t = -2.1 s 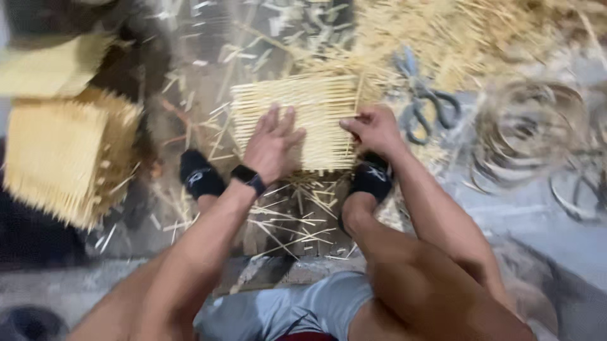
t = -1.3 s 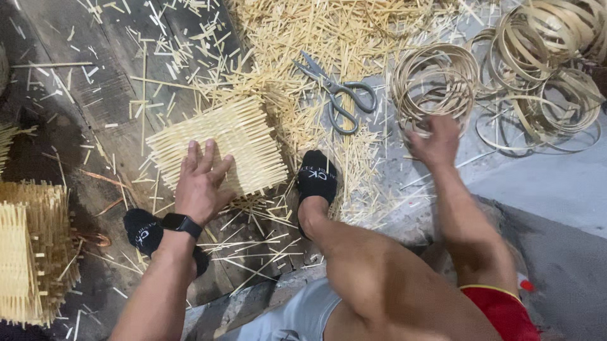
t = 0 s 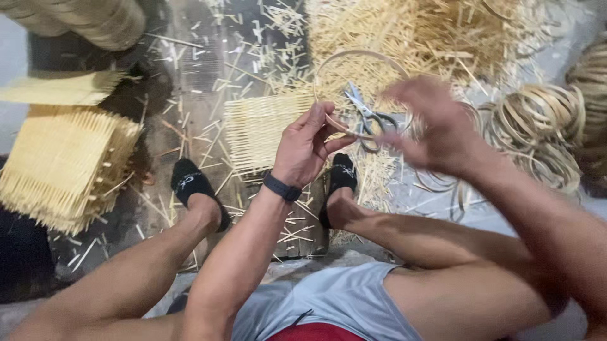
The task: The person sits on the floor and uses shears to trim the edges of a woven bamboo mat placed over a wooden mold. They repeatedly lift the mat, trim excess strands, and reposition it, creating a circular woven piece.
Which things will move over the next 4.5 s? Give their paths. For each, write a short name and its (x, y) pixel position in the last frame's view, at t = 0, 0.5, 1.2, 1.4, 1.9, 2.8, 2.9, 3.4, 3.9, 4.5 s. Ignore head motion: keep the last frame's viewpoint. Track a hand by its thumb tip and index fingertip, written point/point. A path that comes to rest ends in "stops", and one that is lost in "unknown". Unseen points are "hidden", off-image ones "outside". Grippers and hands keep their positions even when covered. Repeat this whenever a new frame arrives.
bamboo ring: (362, 95) (313, 174) (282, 116) (280, 135) (267, 141) (252, 130) (252, 131) (256, 131) (257, 137) (257, 128)
left hand: (312, 107)/(333, 110) (268, 83)/(277, 133) (225, 84)/(234, 93) (234, 94)/(237, 106) (225, 102)/(217, 123) (223, 137)/(218, 134) (224, 137)/(218, 133) (227, 138)/(221, 135) (227, 138)/(222, 135) (246, 97)/(247, 96)
right hand: (386, 133)/(393, 93) (295, 133)/(293, 120) (329, 74)/(312, 85) (324, 82)/(310, 100) (293, 91)/(297, 111) (280, 118)/(283, 115) (280, 119)/(283, 115) (283, 120)/(286, 116) (282, 125)/(286, 121) (252, 158)/(243, 126)

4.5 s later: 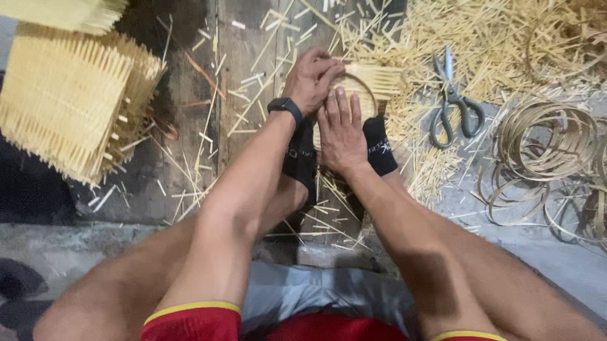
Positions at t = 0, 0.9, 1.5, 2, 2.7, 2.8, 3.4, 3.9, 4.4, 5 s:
woven bamboo mat: (343, 106) (334, 109) (330, 114) (333, 118) (336, 117) (338, 116) stops
bamboo ring: (340, 110) (342, 118) hidden hidden hidden hidden hidden hidden (349, 121) (353, 118)
metal shears: (451, 99) (451, 99) (435, 101) (432, 130) (406, 143) (399, 140) (392, 123) (397, 118) (397, 118) (392, 115)
round wooden mold with block handle: hidden (340, 125) (337, 121) (342, 120) (342, 118) (346, 117) (350, 125) (352, 119) stops
left hand: (341, 67)/(340, 63) (358, 102)/(352, 63) (329, 143)/(314, 110) (351, 144)/(351, 91) (353, 140)/(329, 100) (356, 142)/(331, 99) (346, 145)/(351, 102) (353, 143)/(341, 97) (351, 149)/(349, 97) (359, 139)/(343, 92)
right hand: (320, 143)/(323, 103) (468, 76)/(466, 74) (429, 137)/(455, 119) (420, 153)/(428, 154) (398, 154)/(413, 155) (398, 152)/(419, 140) (409, 133)/(422, 127) (413, 127)/(424, 120) (407, 128)/(426, 121) (395, 130)/(422, 119)

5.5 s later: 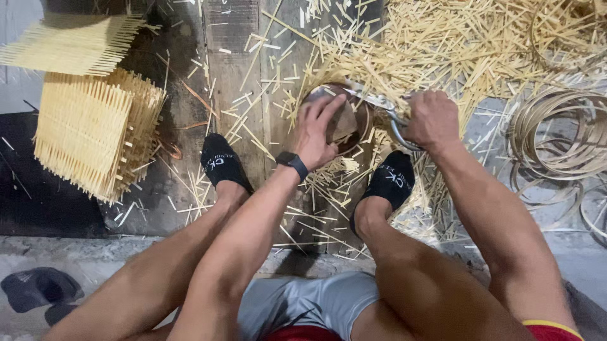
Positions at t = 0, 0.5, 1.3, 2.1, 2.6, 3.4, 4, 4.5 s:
woven bamboo mat: (337, 118) hidden hidden hidden hidden hidden (340, 122) (304, 136)
bamboo ring: (337, 118) (334, 122) (338, 122) (345, 128) (342, 132) (341, 124) (341, 122) (304, 136)
metal shears: (387, 105) (388, 110) (391, 110) (458, 102) stops
round wooden mold with block handle: (338, 119) (336, 123) (339, 123) (344, 130) (342, 133) (341, 123) (358, 136) (371, 137)
left hand: (334, 144)/(338, 94) (351, 143)/(341, 98) (338, 153)/(351, 99) (350, 92)/(348, 91) (319, 93)/(315, 97) (318, 138)/(322, 134) (340, 129)/(333, 113) (274, 128)/(277, 130)
right hand: (403, 120)/(423, 115) (401, 127)/(423, 114) (398, 130)/(425, 117) (390, 129)/(399, 120) (373, 136)/(375, 139) (365, 140)/(368, 145) (348, 145)/(357, 125) (379, 142)/(375, 130)

